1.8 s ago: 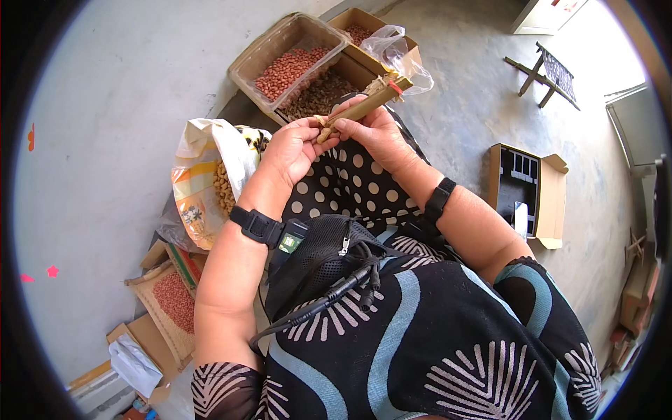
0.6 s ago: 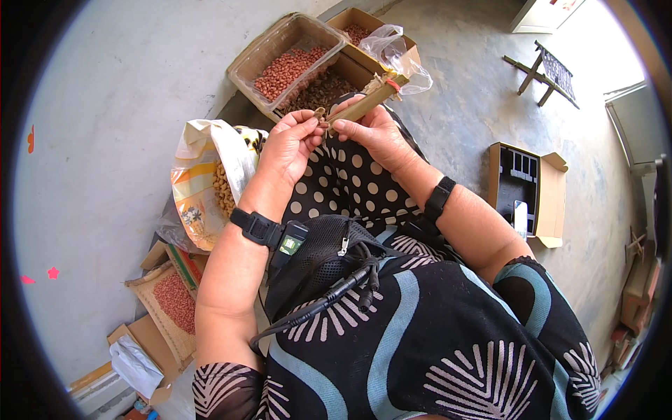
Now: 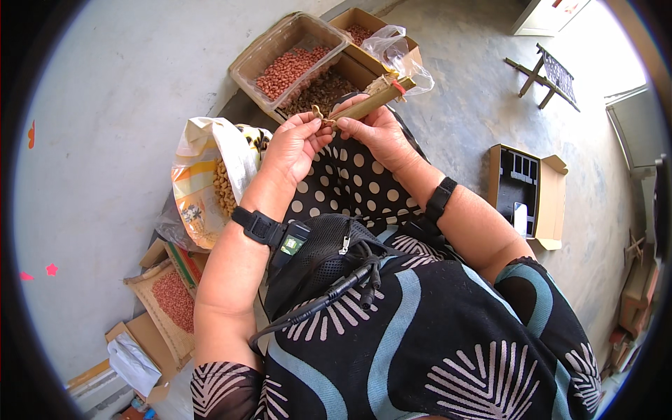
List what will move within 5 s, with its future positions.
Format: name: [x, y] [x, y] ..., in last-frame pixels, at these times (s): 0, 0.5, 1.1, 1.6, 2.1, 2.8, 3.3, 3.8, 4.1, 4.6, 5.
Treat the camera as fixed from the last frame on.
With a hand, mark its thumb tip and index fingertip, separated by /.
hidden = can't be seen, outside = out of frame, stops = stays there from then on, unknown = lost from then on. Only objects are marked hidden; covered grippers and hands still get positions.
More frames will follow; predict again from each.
peanut pod: [324, 120] [327, 118] [326, 120] [323, 123] [325, 126] [316, 125] [294, 131] [295, 137] stops
left hand: [317, 119]/[318, 113] [319, 119]/[321, 113] [325, 124]/[325, 113] [320, 127]/[323, 112] [319, 125]/[321, 116] [306, 122]/[311, 117] [286, 131]/[287, 126] [290, 135]/[290, 129] [293, 139]/[292, 131] [290, 145]/[292, 134] [289, 140]/[292, 132]

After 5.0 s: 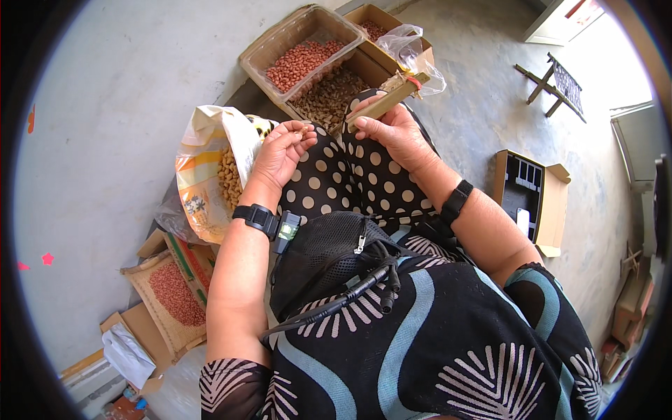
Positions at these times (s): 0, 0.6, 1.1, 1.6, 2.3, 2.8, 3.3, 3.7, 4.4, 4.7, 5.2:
left hand: [300, 133]/[303, 125] [298, 129]/[301, 123] [288, 122]/[299, 122] [301, 127]/[306, 117] [295, 98]/[299, 91] [298, 109]/[302, 105] [302, 107]/[310, 107] [319, 114]/[325, 108] [347, 125]/[350, 117] [349, 124]/[351, 112] [353, 125]/[355, 110]
right hand: [358, 120]/[360, 109] [359, 120]/[361, 109] [358, 121]/[360, 108] [357, 120]/[359, 110] [356, 121]/[357, 112] [356, 122]/[357, 113] [356, 121]/[357, 113] [355, 122]/[356, 111] [355, 127]/[352, 124] [357, 124]/[353, 124] [361, 119]/[357, 122]

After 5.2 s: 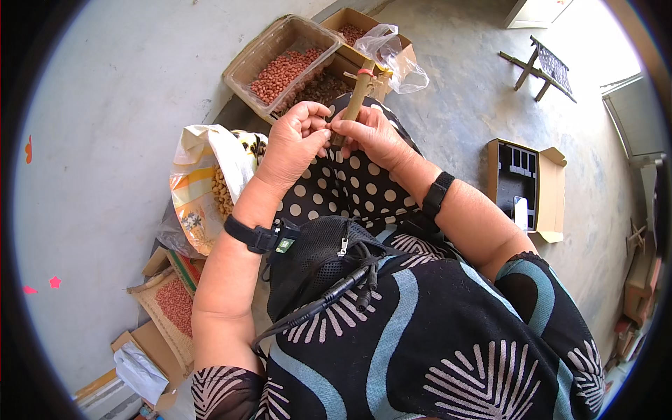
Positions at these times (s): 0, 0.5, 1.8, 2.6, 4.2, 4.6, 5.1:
bamboo peanut cracker with red band: [356, 101] [355, 101] [348, 100] [359, 101] [366, 98] [368, 94] [381, 93]
left hand: [329, 131]/[330, 116] [330, 133]/[333, 121] [326, 135]/[328, 121] [342, 129]/[347, 115] [228, 69]/[239, 72] [254, 92]/[272, 100] outside
right hand: [336, 125]/[334, 128] [338, 122]/[334, 127] [330, 128]/[330, 130] [346, 115]/[341, 119] [351, 113]/[345, 117] [356, 109]/[350, 112] [364, 107]/[358, 112]

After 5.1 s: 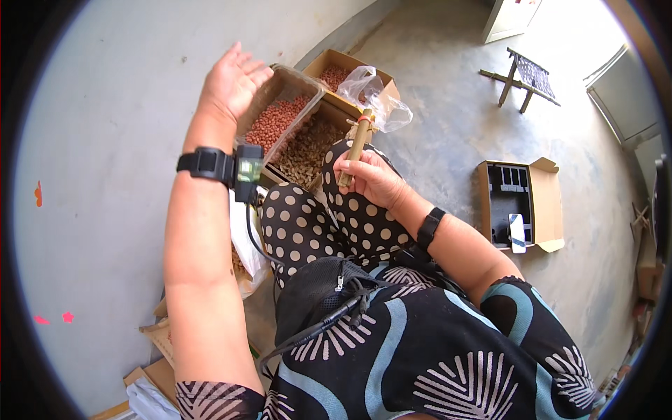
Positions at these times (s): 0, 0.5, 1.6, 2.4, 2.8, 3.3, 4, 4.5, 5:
bamboo peanut cracker with red band: [357, 147] [352, 151] [312, 174] [292, 175] [304, 178] [298, 185] stops
peanut pod: hidden hidden hidden [229, 239] [260, 214] [271, 209] stops
left hand: [238, 53]/[256, 59] [200, 189]/[207, 184] [246, 253]/[241, 250] [222, 241]/[224, 234] [253, 220]/[254, 211] [262, 211]/[267, 207] [266, 211]/[272, 212] [270, 213]/[278, 213] [271, 214]/[277, 211]
right hand: [343, 163]/[339, 168] [338, 165]/[332, 165] [303, 196]/[298, 186] [280, 203]/[277, 197] [287, 209]/[281, 198] [280, 212]/[274, 198] stops

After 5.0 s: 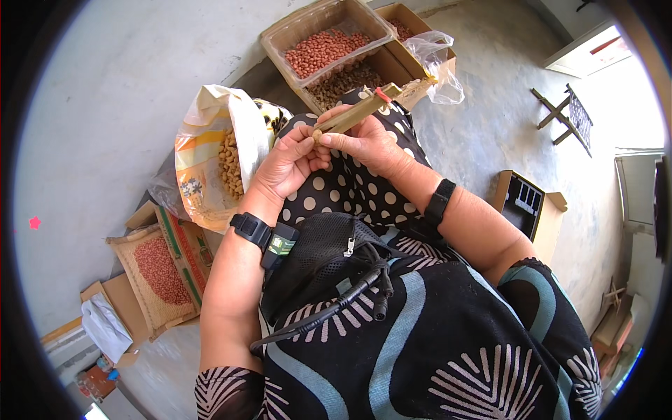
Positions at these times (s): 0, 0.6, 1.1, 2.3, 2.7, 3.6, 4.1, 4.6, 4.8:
bamboo peanut cracker with red band: [358, 111] [355, 112] [354, 114] [354, 116] [355, 116] [355, 116] [353, 115] [351, 116] [348, 120]
left hand: [311, 137]/[318, 136] [318, 141]/[328, 127] [315, 141]/[325, 123] [312, 136]/[321, 119] [310, 137]/[319, 118] [317, 140]/[326, 122] [318, 139]/[330, 125] [311, 131]/[330, 127] [319, 130]/[333, 134]
right hand: [324, 137]/[321, 122] [323, 142]/[323, 127] [322, 147]/[319, 131] [321, 151]/[322, 130] [322, 150]/[318, 131] [323, 150]/[323, 132] [324, 150]/[323, 135] [322, 152]/[323, 139] [322, 158]/[322, 144]

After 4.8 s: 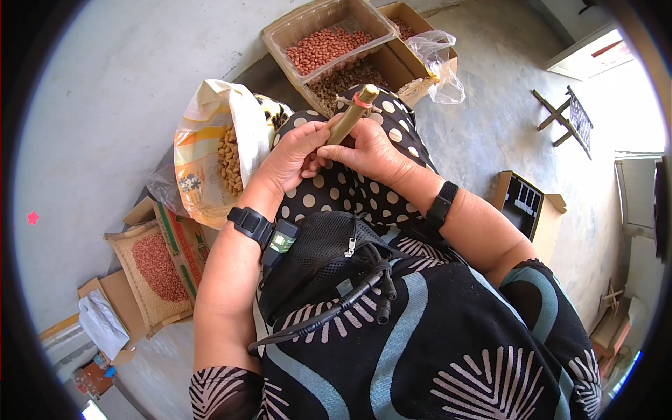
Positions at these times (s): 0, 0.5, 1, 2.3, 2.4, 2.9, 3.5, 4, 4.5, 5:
bamboo peanut cracker with red band: [351, 117] [354, 111] [367, 100] [401, 87] [402, 86] [398, 85] [400, 83] [384, 87] stops
peanut pod: [317, 144] [308, 156] [298, 148] [315, 92] hidden hidden hidden hidden hidden hidden
left hand: [322, 125]/[336, 131] [313, 129]/[328, 133] [284, 129]/[306, 127] [307, 87]/[320, 92] [307, 75]/[320, 81] [273, 43]/[294, 51] [195, 111]/[203, 109] [242, 171]/[243, 165] [250, 163]/[245, 151] [233, 152]/[233, 144]
right hand: [324, 154]/[325, 140] [323, 143]/[322, 134] [338, 116]/[334, 110] [367, 86]/[367, 75] [369, 86]/[368, 76] [366, 87]/[364, 76] [364, 90]/[362, 78] [350, 98]/[350, 86] [344, 103]/[346, 89] [341, 107]/[343, 90]

